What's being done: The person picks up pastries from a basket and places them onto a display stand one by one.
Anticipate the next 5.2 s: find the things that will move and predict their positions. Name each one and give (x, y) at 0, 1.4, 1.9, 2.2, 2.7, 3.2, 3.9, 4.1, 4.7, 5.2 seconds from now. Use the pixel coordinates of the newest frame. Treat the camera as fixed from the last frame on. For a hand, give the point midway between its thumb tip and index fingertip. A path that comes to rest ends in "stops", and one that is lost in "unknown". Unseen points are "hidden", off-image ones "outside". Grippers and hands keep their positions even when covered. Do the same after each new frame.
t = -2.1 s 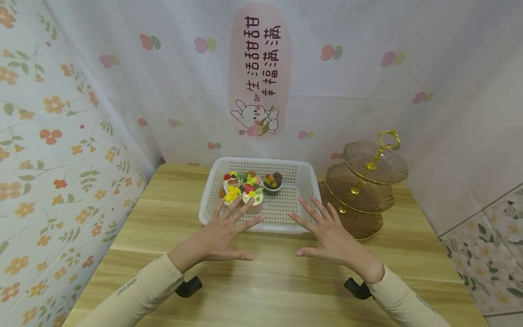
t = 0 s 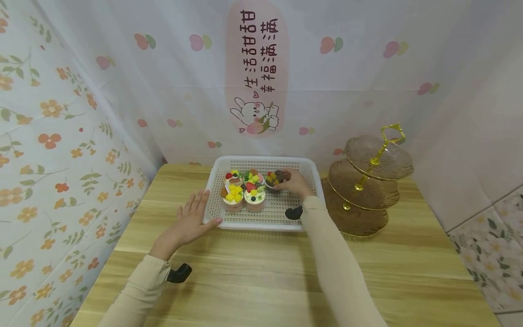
chocolate cupcake with yellow fruit: (275, 181) (280, 165) (280, 165) (288, 165) (322, 163) (377, 157) (386, 159) stops
right hand: (280, 179) (286, 165) (287, 167) (296, 168) (332, 166) (387, 161) (396, 164) stops

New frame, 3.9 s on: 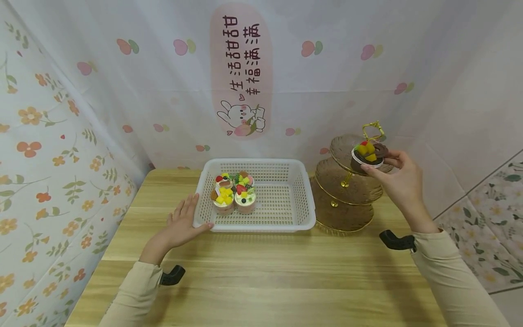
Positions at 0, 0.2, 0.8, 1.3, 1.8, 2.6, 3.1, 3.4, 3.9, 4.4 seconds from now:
right hand: (377, 160) (377, 161) (376, 162) (377, 163) (384, 167) (307, 193) (267, 166) (257, 172) (253, 179) (251, 180)

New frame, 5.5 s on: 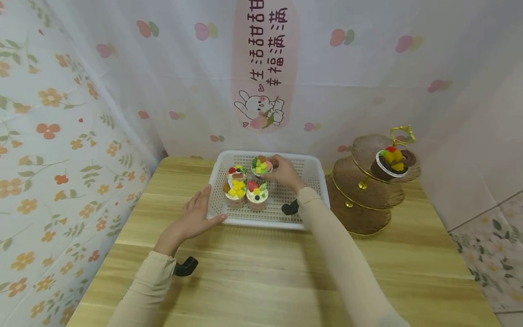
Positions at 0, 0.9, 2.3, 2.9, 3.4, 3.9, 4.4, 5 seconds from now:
pink cupcake with green and yellow fruit: (262, 168) (275, 160) (348, 189) (362, 188) (363, 187) (360, 185) stops
right hand: (267, 169) (279, 162) (355, 192) (369, 192) (370, 190) (367, 189) stops

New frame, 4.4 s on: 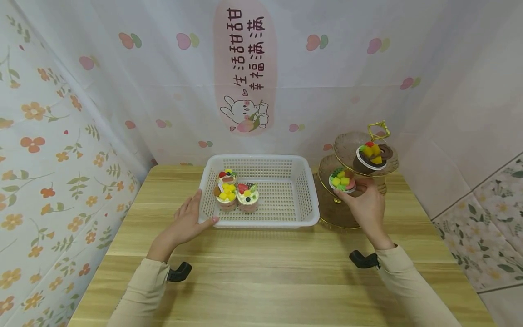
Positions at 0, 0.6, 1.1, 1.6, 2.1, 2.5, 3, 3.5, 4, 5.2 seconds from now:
right hand: (348, 186) (348, 187) (348, 187) (357, 191) (325, 189) (283, 176) (253, 164) (237, 171) (234, 175) (232, 177)

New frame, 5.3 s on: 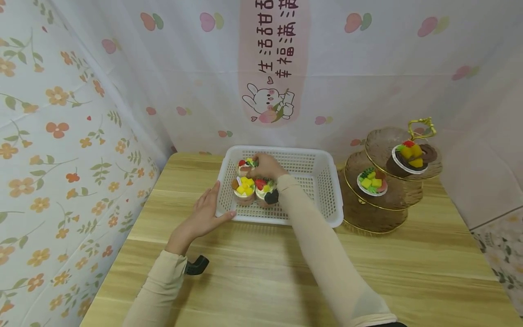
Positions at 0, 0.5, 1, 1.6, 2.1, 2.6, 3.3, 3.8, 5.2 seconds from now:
cream cupcake with strawberry and wafer: (248, 166) (247, 157) (245, 153) (263, 158) (281, 160) (306, 169) (340, 193) (386, 206) (410, 190)
right hand: (251, 169) (251, 157) (250, 153) (268, 158) (287, 161) (313, 171) (351, 195) (397, 209) (421, 190)

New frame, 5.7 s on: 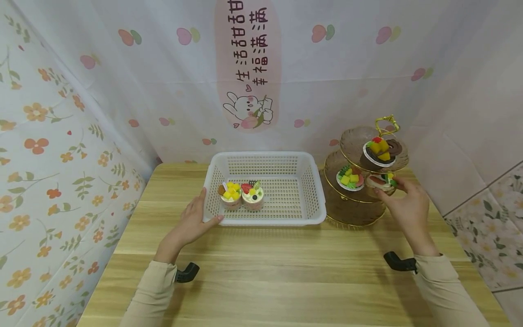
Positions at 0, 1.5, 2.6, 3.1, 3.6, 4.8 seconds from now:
cream cupcake with strawberry and blueberry: (253, 195) (253, 195) (253, 195) (253, 195) (252, 195) (259, 179)
right hand: (389, 184) (390, 185) (296, 193) (265, 185) (259, 193) (263, 179)

